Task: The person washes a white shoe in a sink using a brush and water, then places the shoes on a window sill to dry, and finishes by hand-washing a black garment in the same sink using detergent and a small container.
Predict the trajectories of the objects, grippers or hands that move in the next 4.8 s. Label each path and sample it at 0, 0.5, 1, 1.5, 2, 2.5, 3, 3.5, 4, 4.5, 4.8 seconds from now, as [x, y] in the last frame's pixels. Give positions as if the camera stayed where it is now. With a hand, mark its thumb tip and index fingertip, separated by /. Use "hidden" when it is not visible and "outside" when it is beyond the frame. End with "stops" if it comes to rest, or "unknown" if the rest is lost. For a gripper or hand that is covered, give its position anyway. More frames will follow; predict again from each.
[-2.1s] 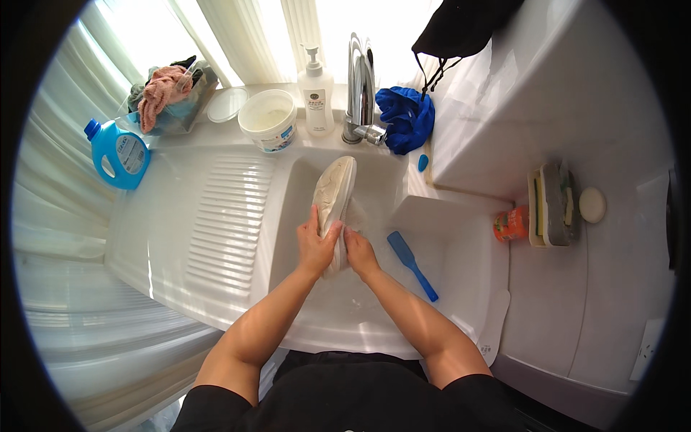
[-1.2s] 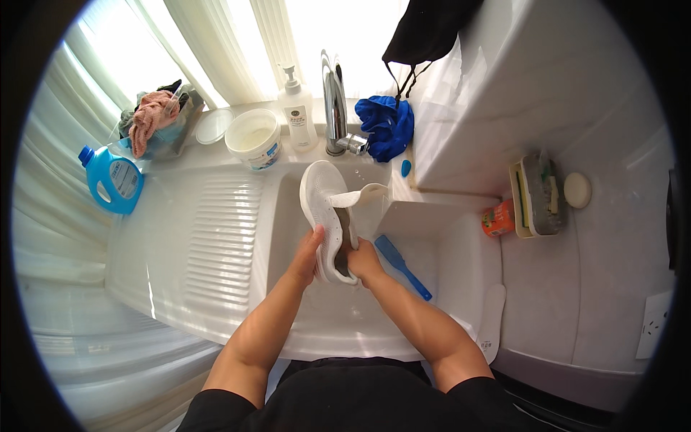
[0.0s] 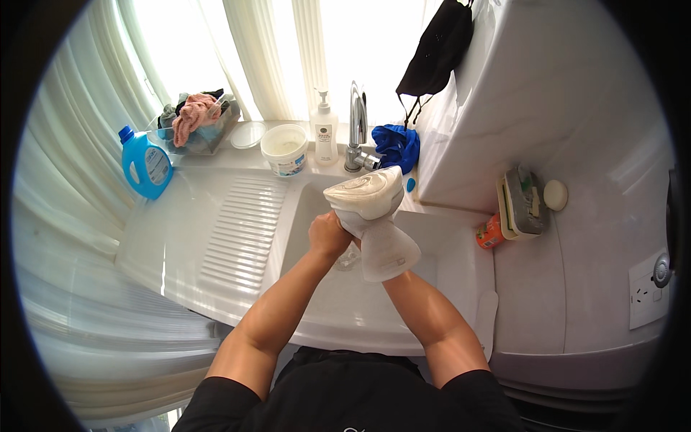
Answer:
white sneaker: [367, 211] [349, 196] [367, 195] [351, 216] [334, 196] [338, 207] [357, 209] [335, 200] [305, 228] [178, 361] [191, 413]
left hand: [352, 225]/[346, 216] [313, 219]/[305, 216] [326, 223]/[316, 209] [282, 199]/[319, 203] [272, 213]/[313, 214] [289, 228]/[325, 242] [323, 261]/[302, 234] [301, 229]/[289, 200] [288, 258]/[268, 234] [198, 391]/[185, 380] [211, 431]/[205, 426]
right hand: [350, 221]/[357, 209] [396, 207]/[369, 207] [375, 197]/[383, 180] [358, 204]/[360, 200] [348, 232]/[343, 213] [344, 238]/[344, 218] [341, 235]/[357, 208] [351, 226]/[341, 212] [331, 244]/[315, 222] [211, 371]/[196, 359] [211, 419]/[212, 416]

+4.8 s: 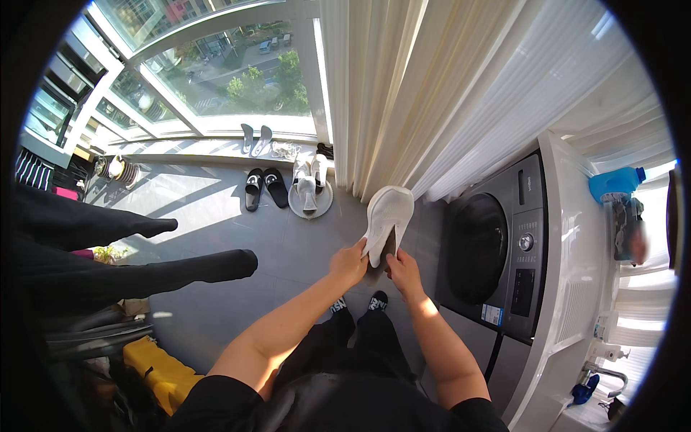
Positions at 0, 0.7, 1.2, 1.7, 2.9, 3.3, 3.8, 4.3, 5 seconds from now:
white sneaker: [387, 221] [323, 196] [330, 211] [325, 206] [320, 200] [318, 199] stops
left hand: [367, 254]/[365, 237] [310, 214]/[310, 205] [302, 218]/[295, 208] [298, 214]/[295, 202] [299, 209]/[290, 194] [301, 198]/[289, 185] [296, 198]/[297, 187] [301, 194]/[293, 176] [304, 192]/[292, 175]
right hand: [389, 256]/[387, 252] [332, 202]/[331, 197] [339, 214]/[338, 208] [334, 210]/[330, 205] [319, 204]/[333, 192] [318, 197]/[334, 189] [319, 196]/[327, 189] [316, 191]/[331, 179] [314, 192]/[328, 181]

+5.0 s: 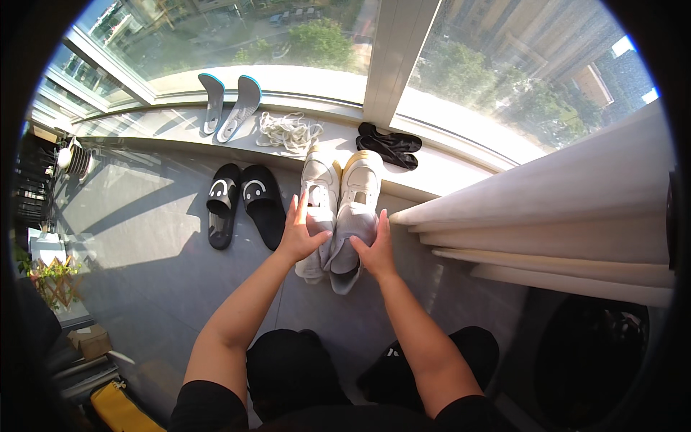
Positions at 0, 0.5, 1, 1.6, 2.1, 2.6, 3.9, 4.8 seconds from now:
black cloth: hidden hidden hidden hidden [643, 246] [611, 246] hidden hidden
left hand: [326, 234]/[301, 192] [359, 244]/[313, 193] [539, 332]/[514, 319] unknown
right hand: [351, 238]/[382, 211] [352, 256]/[374, 220] [513, 344]/[537, 300] [650, 306]/[647, 297] [619, 241]/[618, 238] [604, 231]/[593, 227] unknown

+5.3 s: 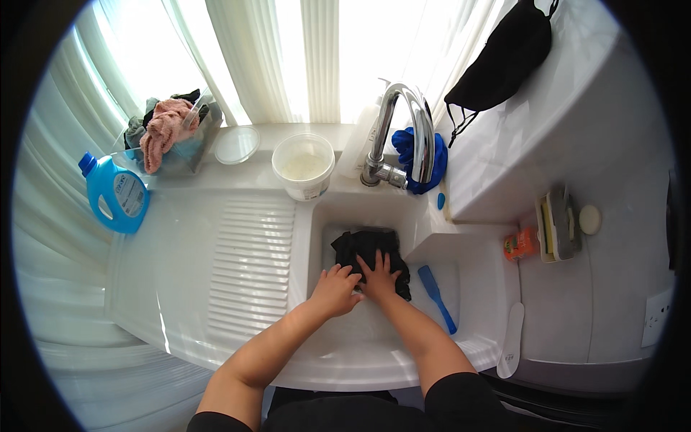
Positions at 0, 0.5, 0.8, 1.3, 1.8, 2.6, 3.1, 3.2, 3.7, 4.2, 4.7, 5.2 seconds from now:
black cloth: [370, 257] [382, 266] [358, 258] [234, 283] [135, 285] [184, 207] [190, 244] [168, 239] [153, 199] [169, 197] [184, 203] [161, 197]
blue detergent bottle: [116, 195] [116, 195] [116, 195] [116, 195] [91, 216] [83, 230] [84, 237] [83, 238] [88, 241] [99, 218] stops
left hand: [359, 296]/[358, 275] [364, 252]/[360, 237] [330, 278]/[327, 265] [114, 211]/[97, 220] [85, 226]/[88, 227] [77, 244]/[80, 241] [79, 249]/[82, 247] [78, 251]/[81, 249] [86, 255]/[87, 255] [96, 229]/[98, 229] [152, 164]/[142, 139] [142, 152]/[156, 143]
right hand: [357, 288]/[359, 258] [372, 265]/[377, 250] [367, 279]/[361, 254] [280, 306]/[255, 272] [158, 314]/[138, 299] [188, 210]/[183, 191] [201, 235]/[200, 222] [178, 223]/[177, 208] [142, 206]/[132, 198] [159, 196]/[156, 185] [168, 206]/[160, 188] [159, 200]/[151, 191]

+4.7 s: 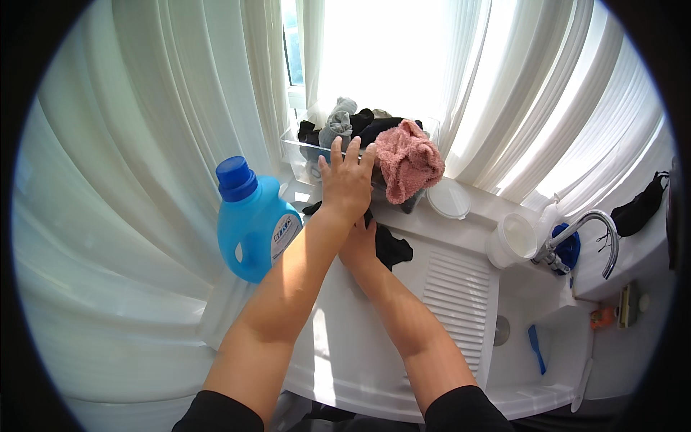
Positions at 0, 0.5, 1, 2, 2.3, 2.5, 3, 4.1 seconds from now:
black cloth: [376, 240] [361, 228] [381, 218] [418, 218] [409, 234] [394, 233] [336, 220] [452, 272]
left hand: [365, 186]/[369, 151] [337, 161]/[354, 158] [334, 162]/[355, 163] [365, 172]/[343, 162] [364, 177]/[346, 164] [361, 176]/[347, 163] [365, 167]/[348, 161] [473, 243]/[482, 214]
right hand: [337, 233]/[332, 209] [343, 226]/[334, 212] [385, 218]/[390, 194] [409, 213]/[418, 188] [386, 223]/[406, 202] [361, 233]/[369, 203] [301, 217]/[294, 206] [426, 259]/[424, 237]

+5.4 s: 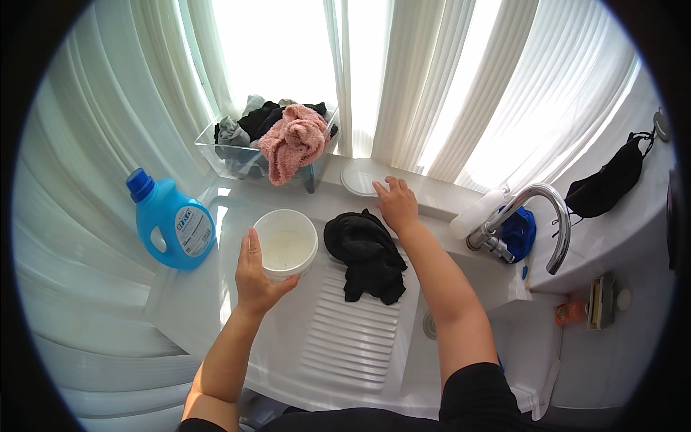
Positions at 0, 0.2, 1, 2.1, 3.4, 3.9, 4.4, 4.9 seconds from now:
black cloth: [365, 253] [365, 253] [365, 253] [350, 244] [425, 239] [437, 249] [444, 268] [449, 243]
white plastic tub: [283, 244] [274, 256] [285, 260] [230, 261] stops
round white lid: [364, 177] [366, 174] [282, 247] [225, 253] stops
white pump bottle: [477, 214] [477, 214] [477, 214] [477, 214] [480, 207] [415, 184] [383, 207] [377, 172]
left hand: [297, 275]/[254, 226] [288, 290]/[241, 244] [258, 254]/[259, 253] [227, 280]/[198, 266] [470, 234]/[454, 211] [397, 209]/[389, 187] [361, 235]/[356, 212] [389, 212]/[375, 190]
right hand: [383, 197]/[382, 187] [380, 188]/[377, 182] [308, 239]/[308, 239] [350, 213]/[351, 209] [412, 232]/[430, 216] [441, 229]/[451, 230] [468, 251]/[467, 261] [478, 220]/[471, 227]

